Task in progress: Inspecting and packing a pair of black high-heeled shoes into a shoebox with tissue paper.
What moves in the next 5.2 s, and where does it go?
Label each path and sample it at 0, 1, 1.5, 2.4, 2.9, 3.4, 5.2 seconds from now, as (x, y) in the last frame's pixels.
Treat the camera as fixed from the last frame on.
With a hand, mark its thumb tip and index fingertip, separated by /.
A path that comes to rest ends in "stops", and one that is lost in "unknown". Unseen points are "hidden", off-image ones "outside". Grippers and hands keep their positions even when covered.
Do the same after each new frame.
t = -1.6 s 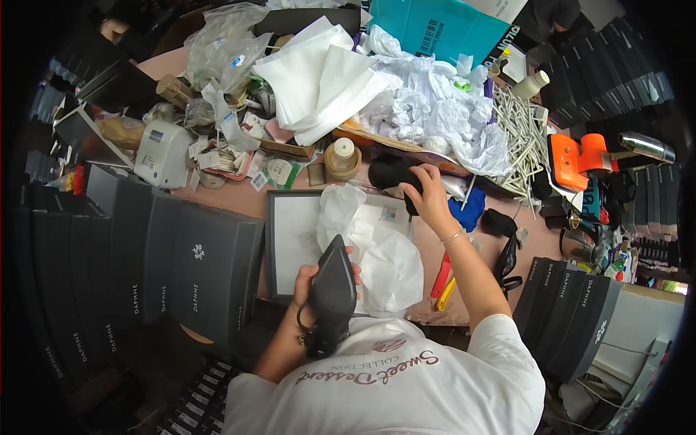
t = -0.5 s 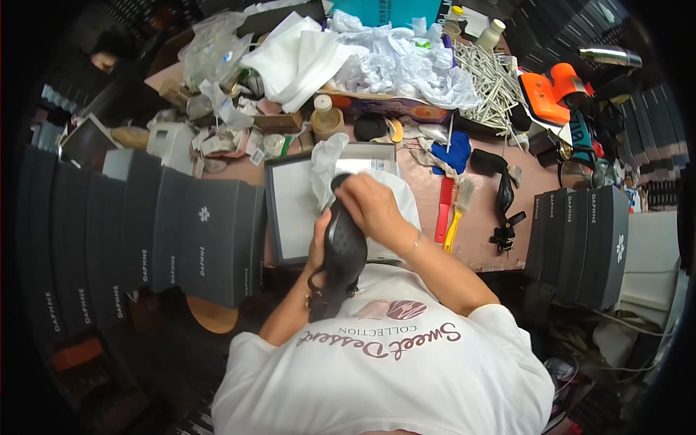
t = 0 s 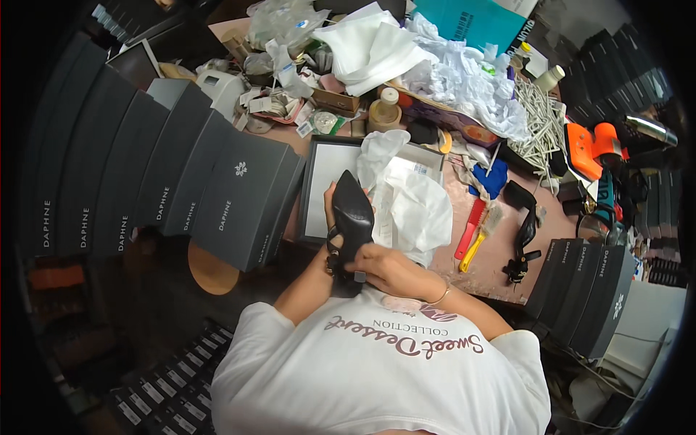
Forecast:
black high-heeled shoe with gold chain straps: (350, 231) (359, 234) (372, 244) (331, 207) (328, 193) (317, 185) (323, 170)
black high-heeled shoe with gold chain straps: (523, 231) (523, 231) (523, 231) (523, 231) (523, 231) (521, 232) (364, 219)
black polishing sponge: hidden hidden (410, 182) (381, 245) (344, 231) (510, 274) (420, 136)
left hand: (332, 181)/(364, 190) (373, 176)/(399, 185) (375, 186)/(403, 200) (300, 162)/(322, 171) (291, 149)/(314, 141) (321, 144)/(311, 127) (359, 177)/(382, 186)
right hand: (366, 272)/(353, 265) (370, 218)/(379, 213) (394, 213)/(399, 208) (387, 257)/(379, 249) (361, 259)/(346, 246) (514, 259)/(518, 253) (424, 142)/(421, 131)

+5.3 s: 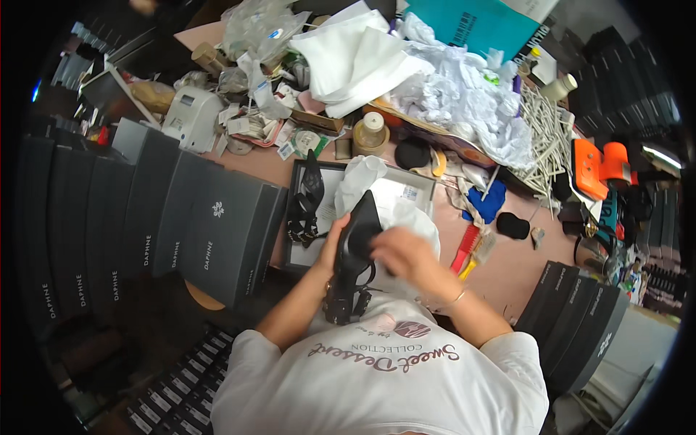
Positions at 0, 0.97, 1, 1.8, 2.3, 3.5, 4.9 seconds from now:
black high-heeled shoe with gold chain straps: (352, 261) (350, 279) (348, 275) (337, 273) (333, 242) (372, 259) (375, 249)
black polishing sponge: (367, 243) (367, 213) (363, 211) (379, 269) (388, 302) (389, 304) hidden
left hand: (344, 215)/(370, 220) (334, 232)/(364, 244) (330, 230)/(358, 241) (335, 263)/(348, 259) (312, 233)/(333, 226) (360, 288)/(357, 252) (361, 285)/(367, 275)
right hand: (386, 235)/(386, 223) (346, 291)/(347, 284) (343, 287)/(344, 279) (354, 313)/(350, 306) (383, 299)/(378, 284) (375, 297)/(379, 282) (381, 274)/(386, 262)

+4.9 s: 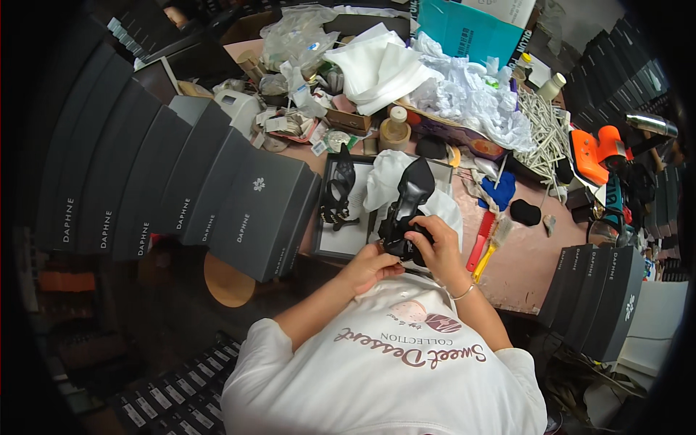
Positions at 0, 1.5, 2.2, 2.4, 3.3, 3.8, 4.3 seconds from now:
black high-heeled shoe with gold chain straps: (406, 211) (373, 177) (392, 171) (384, 158) (438, 226) (449, 212) (450, 217)
black polishing sponge: hidden (401, 223) (414, 213) (424, 236) (480, 178) (458, 221) (456, 260)
left hand: (392, 256)/(397, 248) (358, 169)/(374, 172) (361, 165)/(387, 159) (359, 164)/(389, 155) (402, 234)/(420, 231) (416, 254)/(424, 207) (394, 241)/(405, 239)
right hand: (412, 233)/(416, 222) (399, 245)/(394, 222) (419, 243)/(416, 223) (425, 247)/(419, 227) (477, 182)/(480, 173) (456, 213)/(458, 200) (457, 208)/(458, 196)

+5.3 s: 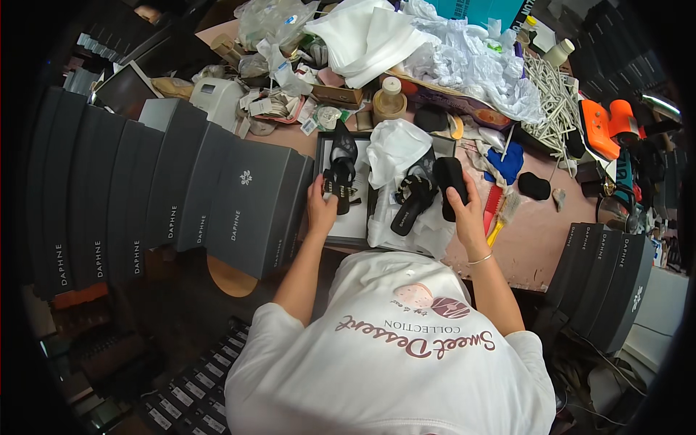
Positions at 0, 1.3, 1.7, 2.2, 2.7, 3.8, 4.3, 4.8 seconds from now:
black high-heeled shoe with gold chain straps: (340, 169) (371, 171) (399, 176) (423, 191) (439, 190) (412, 211) (428, 215) (430, 213)
black polishing sponge: (450, 185) (376, 235) (424, 208) (480, 185) stops
left hand: (331, 194)/(320, 176) (345, 188)/(381, 185) (354, 204)/(394, 198) (402, 238)/(382, 180) (406, 249)/(418, 223) (409, 204)/(397, 153) (413, 203)/(417, 156) (414, 209)/(429, 199)
right hand: (446, 189)/(457, 170) (389, 253)/(377, 237) (432, 229)/(430, 209) (434, 202)/(441, 169) (449, 195)/(428, 192) (416, 225)/(413, 208) (431, 209)/(452, 165) (444, 212)/(459, 172)

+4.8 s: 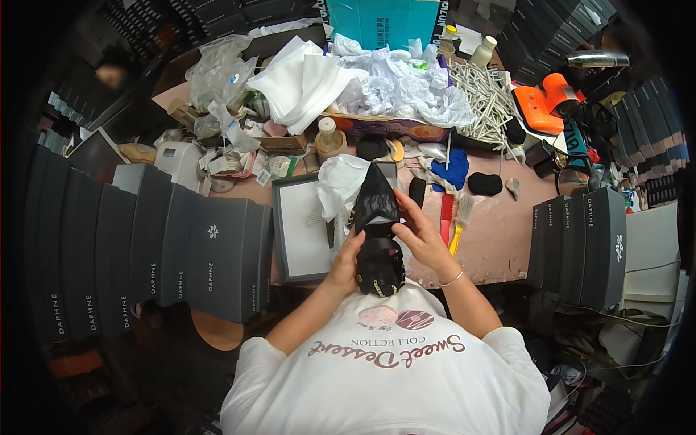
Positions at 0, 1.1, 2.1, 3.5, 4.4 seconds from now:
black high-heeled shoe with gold chain straps: (377, 231) (401, 214) (420, 212) (401, 232) (417, 205)
thin white shoe bag: (340, 182) (340, 182) (295, 166) (378, 180) (420, 205)
left hand: (364, 231)/(378, 220) (397, 243)/(383, 212) (283, 187)/(285, 177) (372, 206)/(374, 195) (418, 259)/(433, 246)
right hand: (392, 227)/(398, 188) (401, 266)/(416, 213) (447, 218)/(410, 209) (424, 225)/(391, 225) (423, 204)/(408, 193)

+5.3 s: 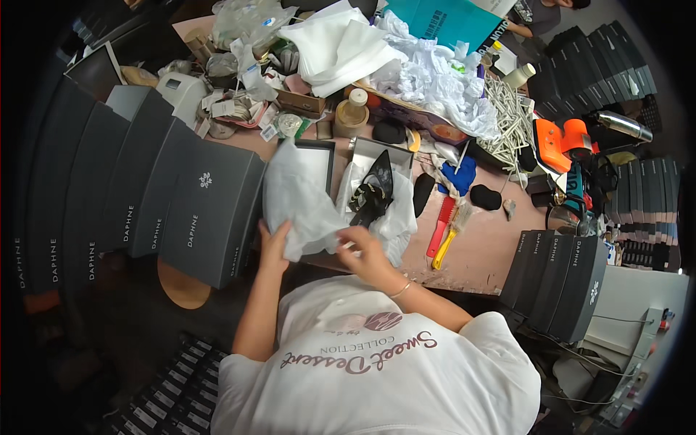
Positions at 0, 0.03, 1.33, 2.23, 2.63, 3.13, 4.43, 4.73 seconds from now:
black high-heeled shoe with gold chain straps: (373, 192) (373, 192) (394, 213) (399, 221) (403, 227) (402, 233) (416, 226) (471, 249)
left hand: (291, 221)/(280, 212) (286, 225)/(274, 216) (384, 243)/(386, 221) (369, 251)/(375, 220) (364, 257)/(374, 218) (363, 260)/(376, 227) (405, 263)/(410, 248) (385, 224)/(380, 186)
right hand: (342, 246)/(343, 223) (352, 242)/(355, 221) (402, 246)/(412, 209) (398, 270)/(401, 253) (397, 278)/(396, 258) (391, 284)/(388, 265) (409, 255)/(428, 232) (468, 257)/(471, 251)

